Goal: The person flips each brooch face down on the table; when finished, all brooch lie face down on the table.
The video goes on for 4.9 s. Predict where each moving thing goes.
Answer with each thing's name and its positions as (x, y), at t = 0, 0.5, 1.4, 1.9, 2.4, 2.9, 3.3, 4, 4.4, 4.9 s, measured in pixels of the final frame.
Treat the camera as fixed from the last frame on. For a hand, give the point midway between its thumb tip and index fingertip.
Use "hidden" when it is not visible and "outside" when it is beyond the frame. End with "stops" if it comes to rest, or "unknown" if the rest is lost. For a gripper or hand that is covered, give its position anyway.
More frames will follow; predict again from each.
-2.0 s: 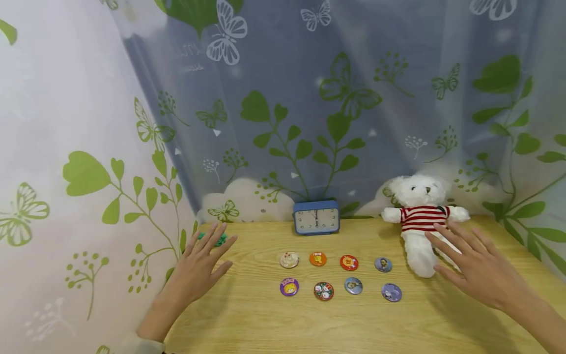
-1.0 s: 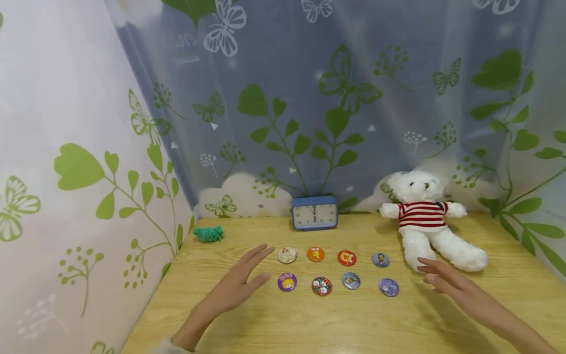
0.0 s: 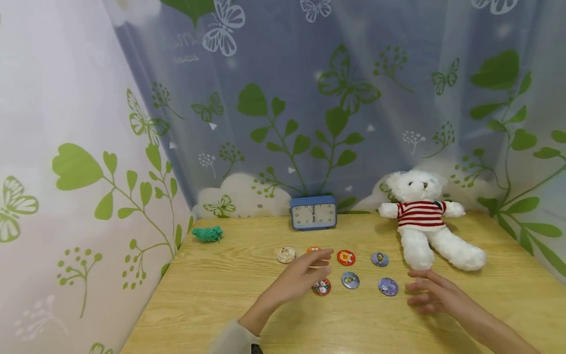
left hand: (330, 254) (354, 263) (378, 278) (379, 279) (375, 273) (379, 270) stops
right hand: (406, 272) (401, 271) (392, 273) (389, 275) (384, 274) (388, 271) stops

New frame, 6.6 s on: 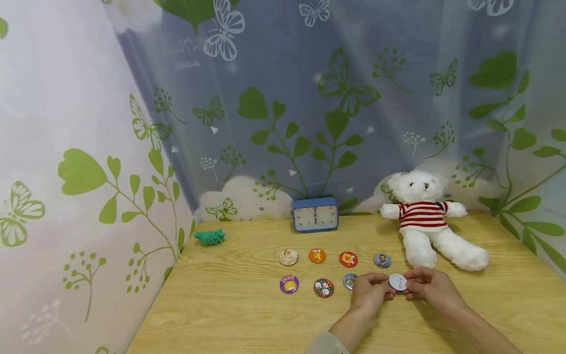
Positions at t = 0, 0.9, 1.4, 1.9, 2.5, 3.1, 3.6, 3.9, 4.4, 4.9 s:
left hand: (387, 276) (383, 274) (382, 275) (383, 275) (382, 275) (375, 262) (371, 253) (370, 252) (373, 255) (374, 254)
right hand: (399, 276) (397, 276) (396, 276) (396, 276) (397, 269) (396, 260) (390, 254) (387, 253) (384, 252) (382, 253)

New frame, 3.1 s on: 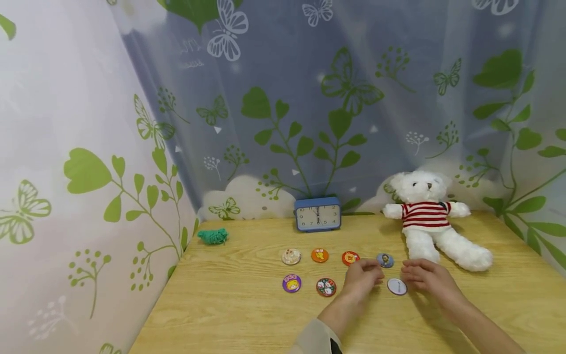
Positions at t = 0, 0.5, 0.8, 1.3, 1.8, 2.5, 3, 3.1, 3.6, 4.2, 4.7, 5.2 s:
left hand: (378, 262) (373, 253) (373, 252) (375, 255) (377, 254) (378, 256) (376, 255) (376, 254) (374, 250) (373, 246) (374, 250) (373, 251)
right hand: (399, 260) (392, 254) (390, 253) (387, 252) (385, 253) stops

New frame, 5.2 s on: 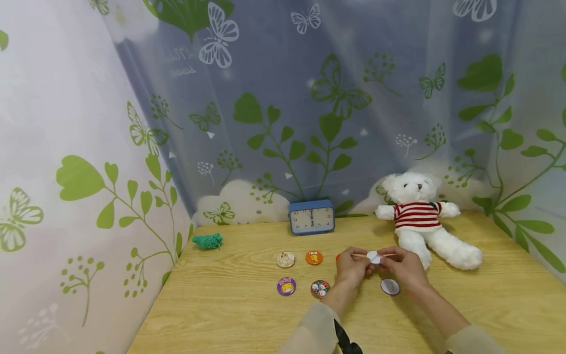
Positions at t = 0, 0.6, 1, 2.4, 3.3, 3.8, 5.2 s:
left hand: (366, 252) (365, 253) (365, 254) (366, 259) (356, 246) (336, 246) (334, 256)
right hand: (375, 252) (376, 254) (378, 255) (378, 252) (372, 244) (361, 243) (351, 247)

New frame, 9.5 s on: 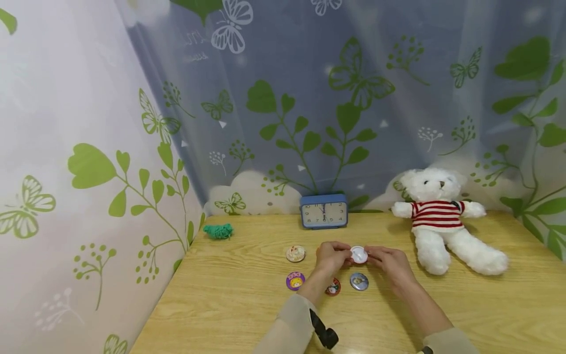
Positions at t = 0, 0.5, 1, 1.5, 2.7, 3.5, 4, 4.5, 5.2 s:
left hand: (349, 247) (348, 250) (348, 251) (349, 251) (341, 261) (349, 272) (352, 271) (356, 271) (357, 271)
right hand: (364, 245) (363, 245) (362, 245) (364, 245) (359, 257) (364, 269) stops

